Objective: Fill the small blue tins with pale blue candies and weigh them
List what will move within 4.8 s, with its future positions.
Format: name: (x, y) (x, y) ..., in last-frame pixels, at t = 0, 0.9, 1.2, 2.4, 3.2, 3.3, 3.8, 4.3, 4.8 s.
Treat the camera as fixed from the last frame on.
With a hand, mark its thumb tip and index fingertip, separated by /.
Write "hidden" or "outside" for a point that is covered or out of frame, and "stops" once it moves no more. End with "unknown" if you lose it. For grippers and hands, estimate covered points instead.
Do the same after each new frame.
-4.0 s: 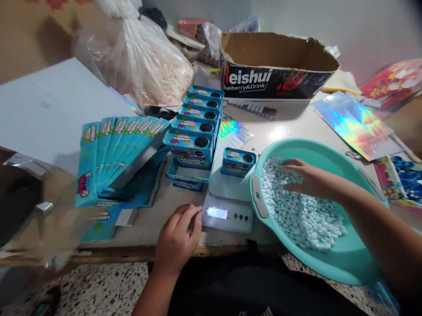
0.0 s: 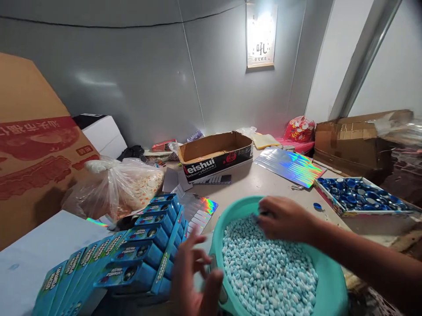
handful of blue round caps: (265, 213) (228, 233) (230, 233) (252, 253) (246, 236) (244, 238) (233, 243) (238, 239) (243, 230)
blue round cap: hidden hidden hidden (170, 257) (166, 201) (164, 198) (166, 199) hidden hidden
blue round cap: hidden hidden hidden hidden hidden hidden (219, 254) (169, 239) (158, 216)
left hand: (221, 247)/(212, 222) (171, 202)/(170, 196) (179, 195)/(172, 193) (177, 248)/(175, 244) (165, 211)/(168, 198) (172, 207)/(172, 195) (220, 256)/(225, 247) (175, 243)/(169, 230) (154, 227)/(160, 214)
right hand: (261, 215)/(265, 218) (225, 248)/(225, 250) (227, 249)/(226, 252) (234, 251)/(240, 265) (232, 238)/(237, 247) (230, 238)/(235, 246) (216, 241)/(221, 253) (222, 234)/(224, 246) (229, 226)/(231, 239)

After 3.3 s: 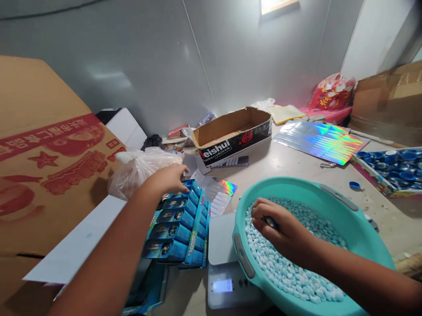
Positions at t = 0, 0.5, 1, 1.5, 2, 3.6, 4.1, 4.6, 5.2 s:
handful of blue round caps: (270, 222) (258, 226) (263, 223) (269, 213) (269, 210) hidden (331, 207) (286, 233) (290, 229)
blue round cap: hidden (244, 235) (194, 221) (183, 199) (176, 197) hidden hidden hidden hidden
left hand: (193, 191)/(192, 179) (246, 238)/(250, 229) (200, 226)/(194, 213) (180, 209)/(184, 197) (173, 211)/(177, 196) unknown
right hand: (254, 222)/(261, 230) (241, 224)/(246, 234) (246, 218)/(249, 228) (253, 210)/(255, 221) (253, 206)/(257, 218) (367, 165)/(365, 173) (333, 171)/(322, 187) (285, 201)/(283, 211) (286, 205)/(285, 214)

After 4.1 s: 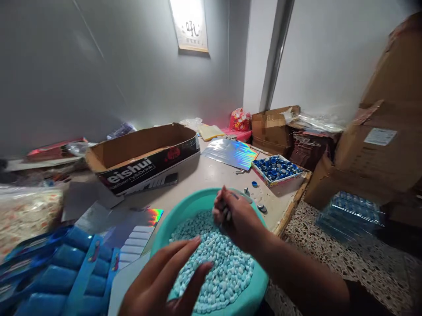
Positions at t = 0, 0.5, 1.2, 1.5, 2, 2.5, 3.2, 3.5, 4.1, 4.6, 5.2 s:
handful of blue round caps: (226, 212) (198, 252) (202, 246) (204, 247) (201, 249) (201, 249) (201, 249) (200, 249) (198, 250) (197, 249) (180, 285)
blue round cap: hidden hidden (150, 268) (117, 273) (70, 280) (23, 287) stops
blue round cap: hidden hidden hidden hidden hidden hidden outside outside outside (2, 312) outside
right hand: (222, 182)/(221, 196) (199, 217)/(195, 229) (200, 221)/(197, 232) (201, 218)/(199, 228) (196, 223)/(194, 233) unknown

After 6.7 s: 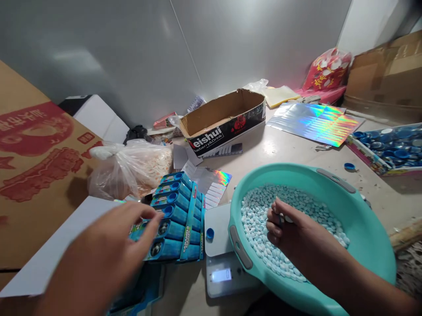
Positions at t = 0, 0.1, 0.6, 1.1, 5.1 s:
left hand: (166, 220)/(163, 222) (200, 241)/(202, 231) (211, 261)/(228, 242) (153, 239)/(166, 234) (165, 246)/(155, 257)
right hand: (275, 199)/(278, 215) (273, 200)/(276, 215) (268, 206)/(271, 216) (272, 203)/(274, 214) unknown

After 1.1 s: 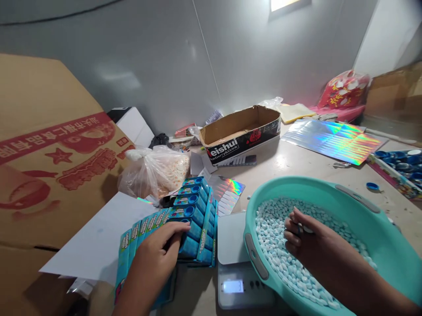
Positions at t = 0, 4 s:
left hand: (181, 231)/(190, 230) (187, 242)/(181, 249)

